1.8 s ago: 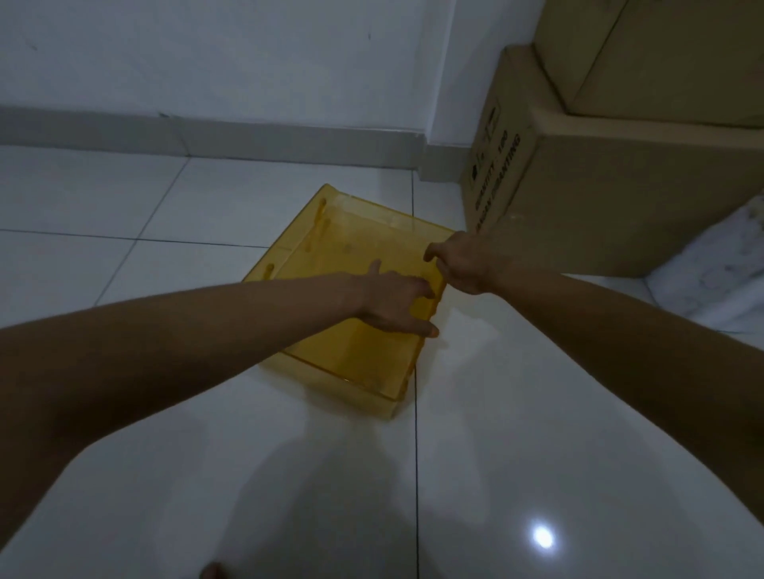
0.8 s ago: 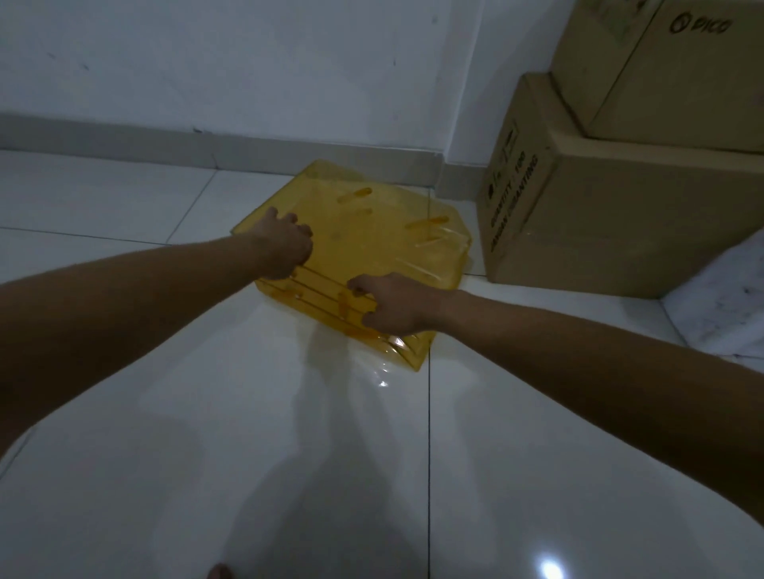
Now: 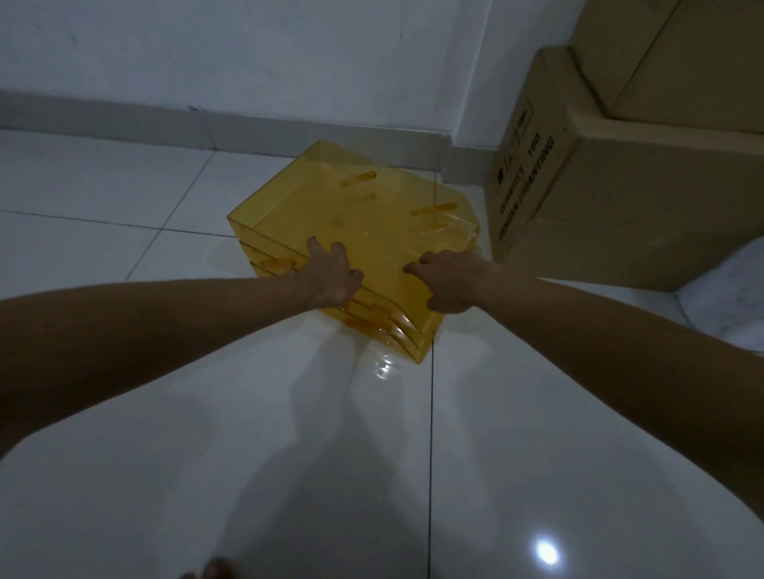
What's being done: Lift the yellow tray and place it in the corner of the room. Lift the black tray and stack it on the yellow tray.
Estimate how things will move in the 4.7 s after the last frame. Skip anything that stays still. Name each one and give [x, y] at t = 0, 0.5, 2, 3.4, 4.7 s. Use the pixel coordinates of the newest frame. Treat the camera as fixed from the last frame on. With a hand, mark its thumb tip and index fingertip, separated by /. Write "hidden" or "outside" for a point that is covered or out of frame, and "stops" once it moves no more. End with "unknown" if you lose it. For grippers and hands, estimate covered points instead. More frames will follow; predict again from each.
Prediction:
translucent yellow tray stack: [358, 245] [388, 245] [444, 196] [449, 178] [449, 178]
left hand: [356, 267]/[336, 251] [329, 251]/[343, 230] [399, 266]/[408, 220] unknown
right hand: [427, 303]/[406, 266] [430, 328]/[407, 269] [453, 262]/[453, 219] unknown

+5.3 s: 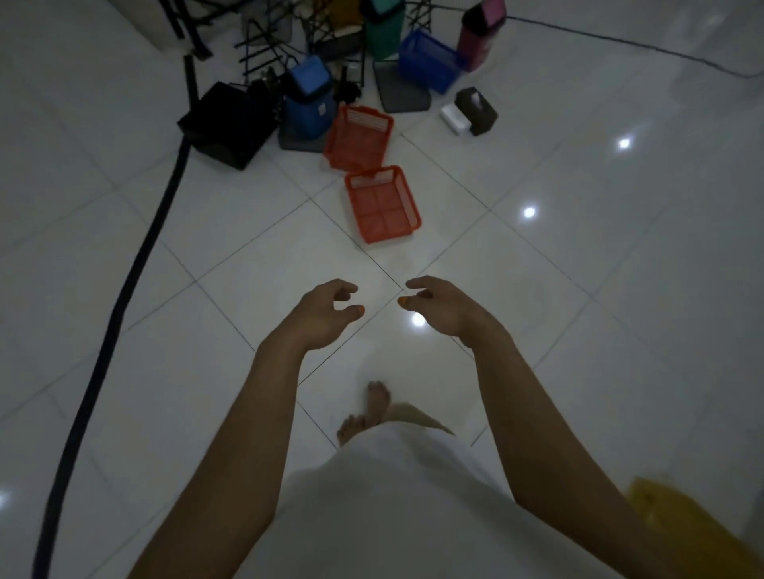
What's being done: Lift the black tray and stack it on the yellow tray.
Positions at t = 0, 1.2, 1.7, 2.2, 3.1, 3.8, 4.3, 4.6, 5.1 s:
black plastic tray stack: [229, 124] [229, 124] [229, 124] [229, 124] [229, 124] [225, 131] [225, 134] [224, 144] [215, 165]
black wire mesh tray: hidden hidden [234, 109] [234, 109] [234, 109] [223, 106] [219, 94] [214, 94] [221, 105]
left hand: [363, 306]/[357, 288] [148, 127]/[149, 120] [153, 59]/[154, 58] [169, 70]/[170, 71] [232, 150]/[229, 146] [219, 150]/[217, 146] [218, 151]/[222, 142] [198, 156]/[199, 158] [228, 157]/[223, 150]
right hand: [400, 298]/[407, 284] [177, 129]/[195, 127] [179, 59]/[194, 65] [192, 63]/[202, 68] [246, 143]/[242, 134] [242, 132]/[232, 119] [247, 127]/[237, 117] [239, 130]/[226, 119] [241, 130]/[230, 119]

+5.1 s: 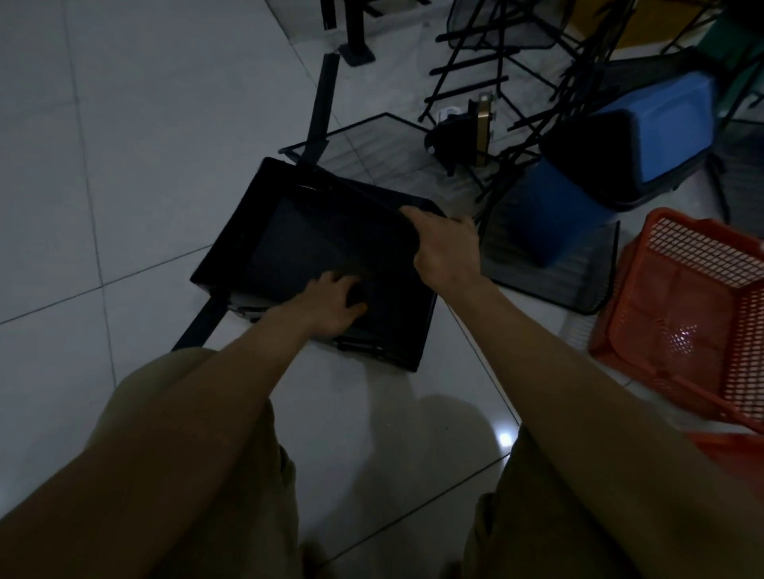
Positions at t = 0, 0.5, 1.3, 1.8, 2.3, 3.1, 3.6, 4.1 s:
black plastic tray stack: [322, 263] [318, 256] [298, 265] [297, 268] [292, 270] [281, 286] [289, 292] [285, 301]
black wire mesh tray: [388, 165] [399, 170] [407, 213] [420, 217] [413, 212] stops
left hand: [365, 305]/[357, 275] [441, 318]/[413, 253] [300, 393]/[327, 301] [313, 401]/[328, 314] [314, 396]/[327, 308] [229, 340]/[195, 278] [226, 336]/[210, 266] [95, 352]/[112, 196]
right hand: [423, 244]/[405, 208] [440, 253]/[426, 216] [438, 267]/[420, 235] [439, 306]/[427, 280] [392, 256]/[385, 231] [357, 277]/[323, 219] [359, 289]/[325, 233] [414, 298]/[358, 165]

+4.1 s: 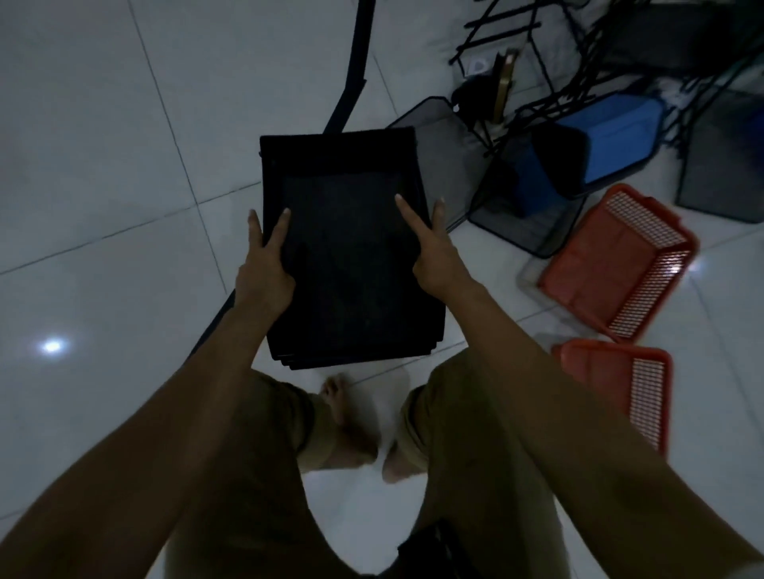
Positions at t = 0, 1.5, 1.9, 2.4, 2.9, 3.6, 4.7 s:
black plastic tray stack: [350, 248] outside outside hidden hidden hidden hidden
left hand: [280, 277]/[285, 207] outside outside unknown
right hand: [422, 263]/[403, 196] outside outside unknown

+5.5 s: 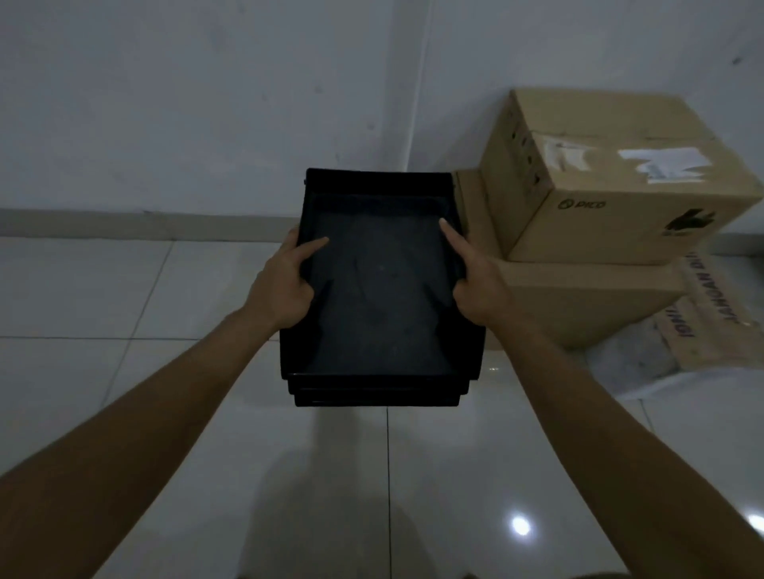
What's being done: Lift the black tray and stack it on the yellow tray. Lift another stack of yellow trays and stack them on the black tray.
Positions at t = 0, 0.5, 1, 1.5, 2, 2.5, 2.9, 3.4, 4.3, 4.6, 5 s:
black plastic tray stack: [382, 284] [387, 259] [395, 244] [392, 250] [392, 259] [390, 256] stops
left hand: [307, 279]/[324, 239] [315, 263]/[333, 230] [326, 256]/[344, 233] [334, 259]/[345, 232] [348, 266]/[354, 231] [373, 295]/[380, 266] [373, 285]/[379, 264] [404, 130]/[417, 115] unknown
right hand: [456, 285]/[445, 224] [457, 273]/[446, 218] [462, 264]/[450, 209] [454, 260]/[446, 215] [428, 289]/[433, 270] [405, 290]/[412, 261] [411, 275]/[416, 253] [455, 141]/[450, 146] unknown

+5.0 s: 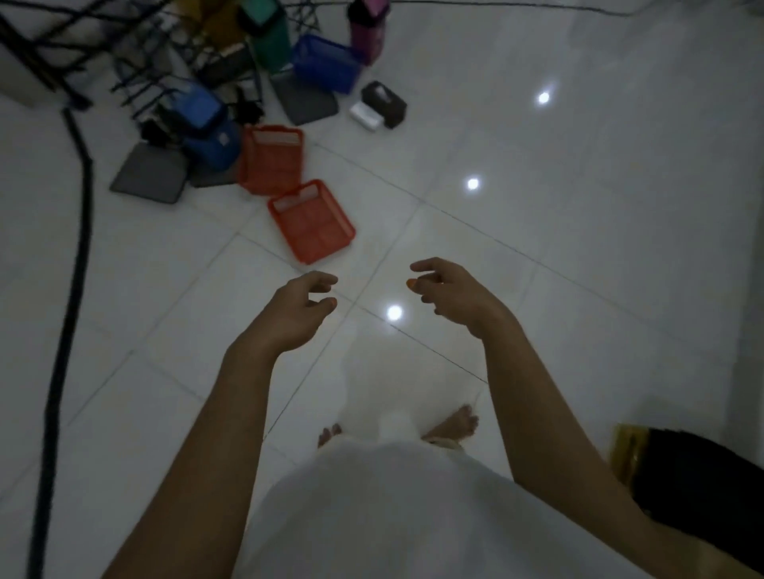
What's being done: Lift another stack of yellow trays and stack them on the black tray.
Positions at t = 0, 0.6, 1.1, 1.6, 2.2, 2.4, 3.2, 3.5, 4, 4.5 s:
left hand: [332, 298]/[338, 278] [195, 257]/[196, 239] [166, 127]/[163, 118] [182, 28]/[180, 24] outside outside outside outside outside outside
right hand: [409, 282]/[410, 268] [257, 222]/[262, 213] [210, 94]/[208, 98] [228, 11]/[226, 15] outside outside outside outside outside outside

